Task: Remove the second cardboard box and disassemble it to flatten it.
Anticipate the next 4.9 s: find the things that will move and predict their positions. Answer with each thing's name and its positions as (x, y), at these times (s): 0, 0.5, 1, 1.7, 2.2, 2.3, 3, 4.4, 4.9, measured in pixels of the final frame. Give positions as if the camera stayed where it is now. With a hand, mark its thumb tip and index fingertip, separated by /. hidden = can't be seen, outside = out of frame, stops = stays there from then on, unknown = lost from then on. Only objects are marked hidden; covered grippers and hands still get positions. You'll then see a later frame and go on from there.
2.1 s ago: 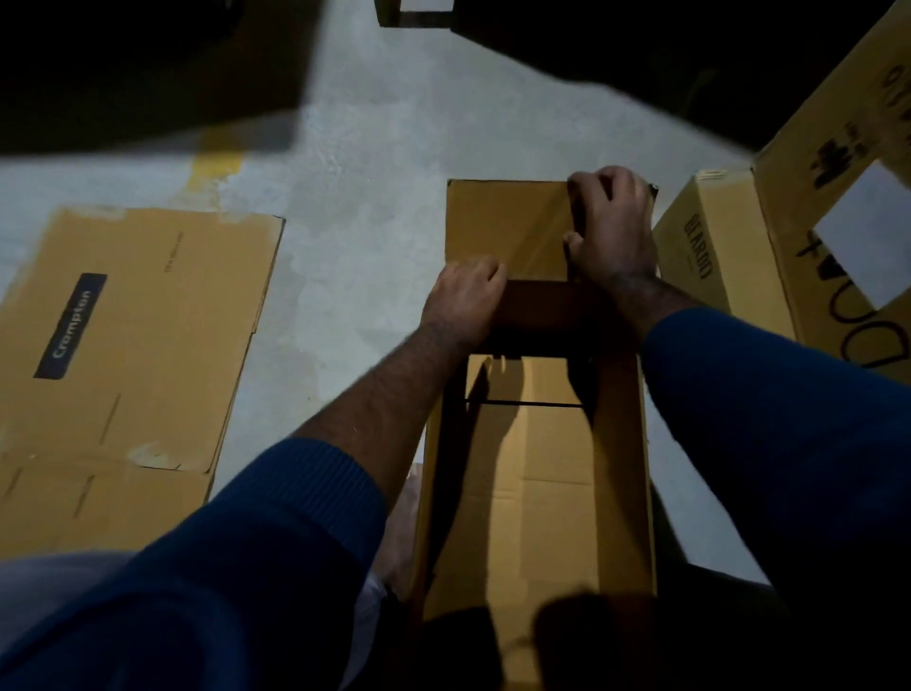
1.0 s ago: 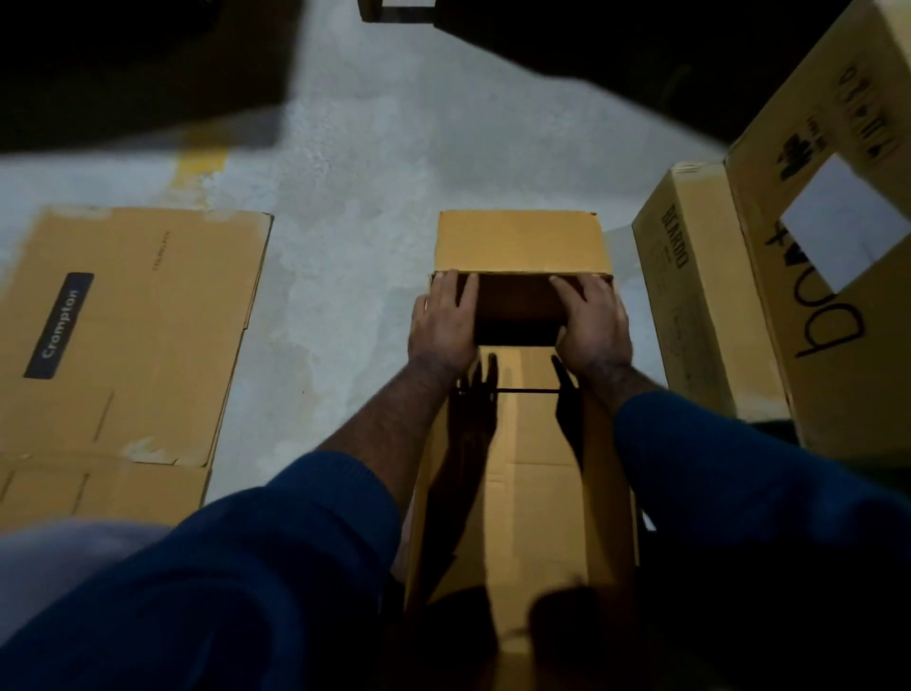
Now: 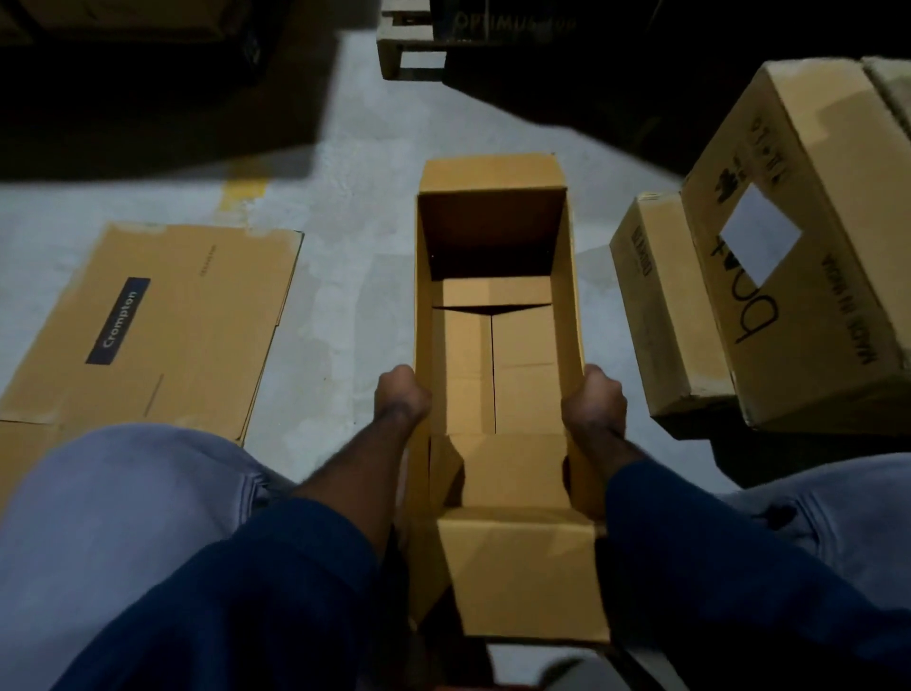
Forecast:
long brown Crompton cardboard box: (501, 382) (484, 295) (482, 291) (484, 280) (488, 267) (491, 265) (491, 258) (445, 252) (463, 268)
left hand: (415, 391)/(413, 391) (415, 292)/(411, 299) (405, 318)/(416, 340) (400, 359)/(422, 378) (420, 340)/(444, 357) (413, 334)/(437, 355) (390, 348)/(436, 357) (503, 350)/(487, 337) (410, 334)/(376, 323)
right hand: (580, 395)/(582, 381) (554, 287)/(554, 264) (453, 328)/(471, 310) (413, 366)/(426, 387) (438, 334)/(456, 358) (437, 324)/(453, 350) (464, 310)/(475, 343) (541, 299)/(528, 325) (462, 348)/(521, 304)

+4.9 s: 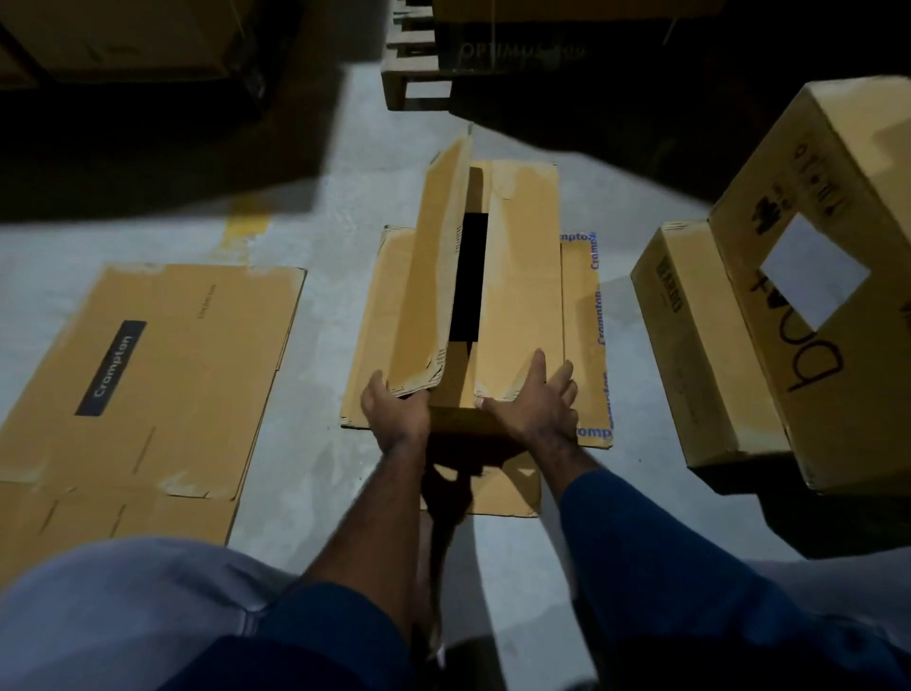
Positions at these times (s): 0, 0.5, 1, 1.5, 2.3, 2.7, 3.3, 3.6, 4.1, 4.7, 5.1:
long brown Crompton cardboard box: (477, 313) (505, 362) (515, 403) (524, 412) (508, 387) (515, 385) (515, 385) (512, 387) (534, 389) (522, 385) (519, 379)
left hand: (419, 389)/(382, 375) (487, 474)/(443, 454) (515, 504)/(435, 479) (465, 473)/(439, 431) (436, 437)/(420, 437) (441, 409)/(417, 422) (435, 391)/(422, 395) (469, 370)/(439, 383) (500, 440)/(479, 443) (484, 435)/(474, 440) (468, 388)/(448, 365)
right hand: (478, 403)/(542, 351) (506, 469)/(578, 406) (521, 519)/(585, 459) (496, 511)/(526, 444) (500, 482)/(520, 429) (495, 479)/(515, 424) (525, 457)/(526, 405) (552, 424)/(556, 377) (645, 444)/(696, 413) (613, 470)/(617, 461) (607, 382)/(624, 389)

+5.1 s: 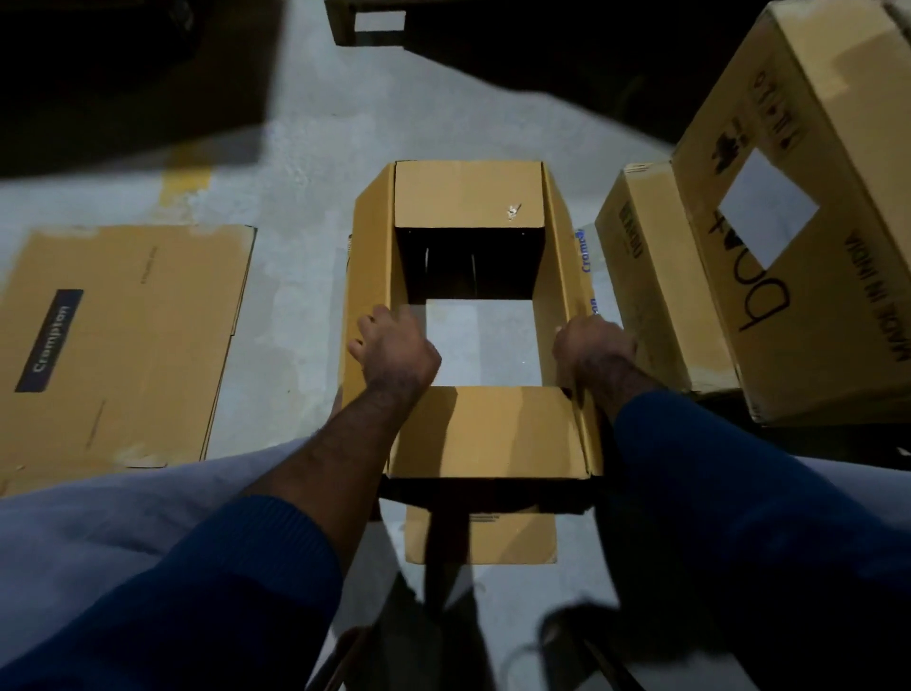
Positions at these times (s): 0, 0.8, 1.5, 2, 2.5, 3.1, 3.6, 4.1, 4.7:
long brown Crompton cardboard box: (477, 331) (478, 328) (471, 334) (473, 374) (474, 373) (475, 353) (474, 353) (474, 356) (477, 363)
left hand: (425, 342)/(403, 320) (397, 342)/(385, 357) (421, 366)/(411, 343) (393, 359)/(393, 374) (428, 482)/(433, 454) (439, 481)/(445, 479) (417, 484)/(425, 472) (449, 479)/(434, 468) (395, 399)/(377, 367)
right hand: (564, 330)/(581, 336) (556, 317)/(571, 333) (456, 364)/(474, 362) (482, 451)/(487, 451) (500, 493)/(494, 468) (493, 474)/(491, 472) (543, 478)/(533, 478) (530, 477)/(534, 472) (567, 382)/(583, 358)

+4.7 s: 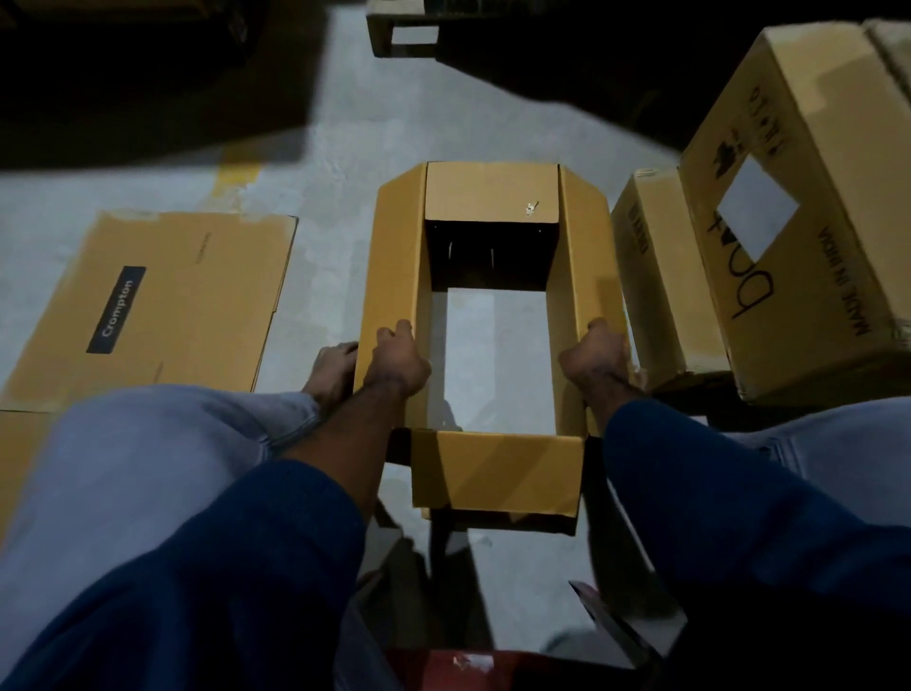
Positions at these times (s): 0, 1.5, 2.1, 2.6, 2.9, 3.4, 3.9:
long brown Crompton cardboard box: (494, 335) (488, 442) (486, 438) (488, 430) (486, 408) (481, 394) (481, 396)
left hand: (422, 363)/(407, 335) (406, 392)/(399, 392) (401, 388)/(397, 388) (449, 391)/(446, 351) (440, 330)/(446, 276) (436, 252)/(439, 248) (417, 259)/(413, 260)
right hand: (572, 354)/(588, 334) (571, 384)/(584, 384) (557, 377)/(562, 380) (512, 381)/(509, 337) (508, 303)/(506, 240) (514, 263)/(508, 252) (537, 265)/(535, 255)

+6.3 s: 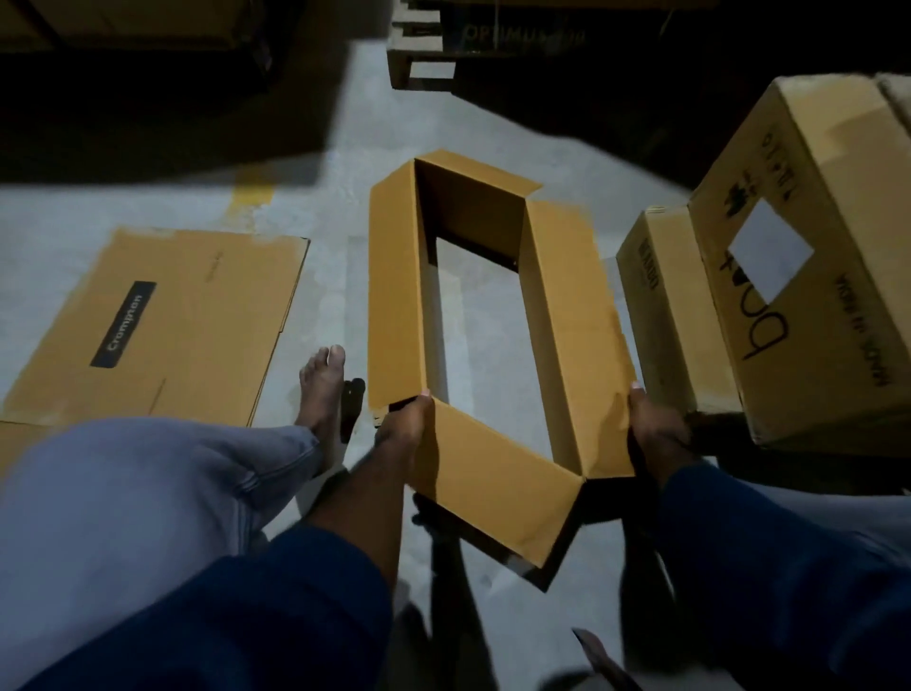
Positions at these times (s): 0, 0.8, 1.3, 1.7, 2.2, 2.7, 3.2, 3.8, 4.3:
long brown Crompton cardboard box: (491, 342) (479, 349) (459, 330) (479, 255) (485, 304) (457, 284) (469, 235) (478, 261) (412, 277)
left hand: (420, 394)/(414, 409) (469, 356)/(479, 375) (441, 381)/(425, 407) (392, 361)/(404, 360) (369, 307)/(376, 312) (343, 250)/(343, 246) (360, 258)/(401, 207) (419, 268)/(409, 253) (290, 288)/(299, 250)
right hand: (630, 377)/(631, 419) (508, 378)/(537, 390) (515, 373)/(511, 359) (539, 335)/(543, 317) (553, 393)/(558, 384) (494, 278)/(508, 291) (525, 154)/(524, 170) (418, 253)/(426, 252) (590, 177)/(568, 232)

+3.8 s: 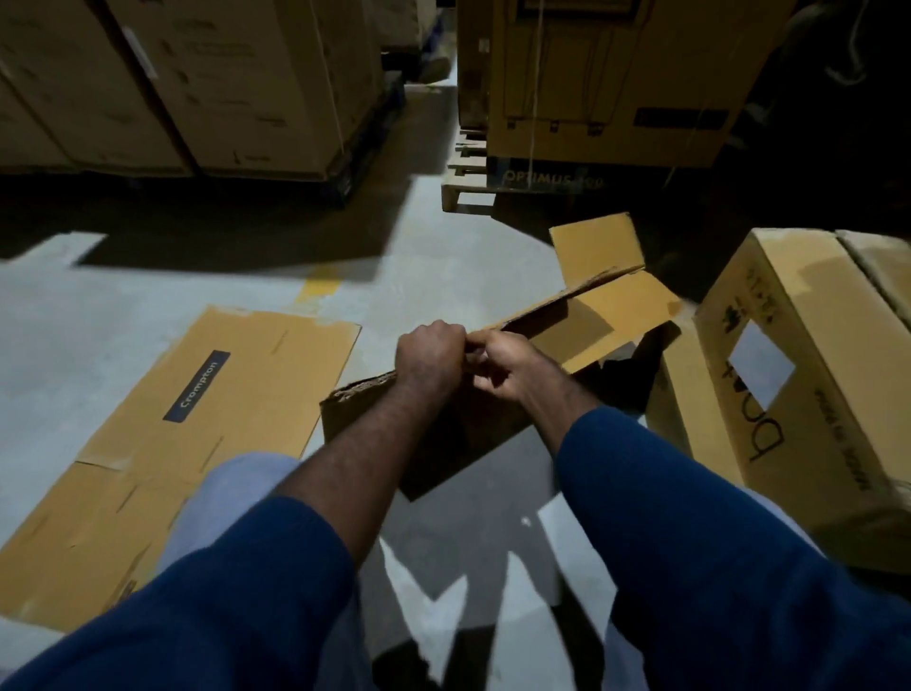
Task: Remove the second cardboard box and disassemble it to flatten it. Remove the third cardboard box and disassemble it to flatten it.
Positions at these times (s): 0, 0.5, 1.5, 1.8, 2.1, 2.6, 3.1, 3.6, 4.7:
long brown Crompton cardboard box: (505, 356) (449, 369) (436, 366) (406, 378) (391, 369) (375, 373) (149, 412) (32, 390) (94, 477)
left hand: (459, 358)/(453, 346) (363, 366)/(373, 339) (366, 399)/(414, 350) (380, 370)/(397, 337) (382, 379)/(390, 360) (376, 345)/(384, 325) (157, 377)/(184, 342) (35, 398)/(31, 363) (369, 360)/(361, 362)
right hand: (460, 347)/(467, 347) (595, 300)/(580, 338) (480, 353)/(490, 349) (424, 358)/(441, 412) (426, 315)/(440, 316) (417, 325)/(479, 332) (292, 300)/(269, 289) (156, 303)/(125, 295) (409, 379)/(379, 349)

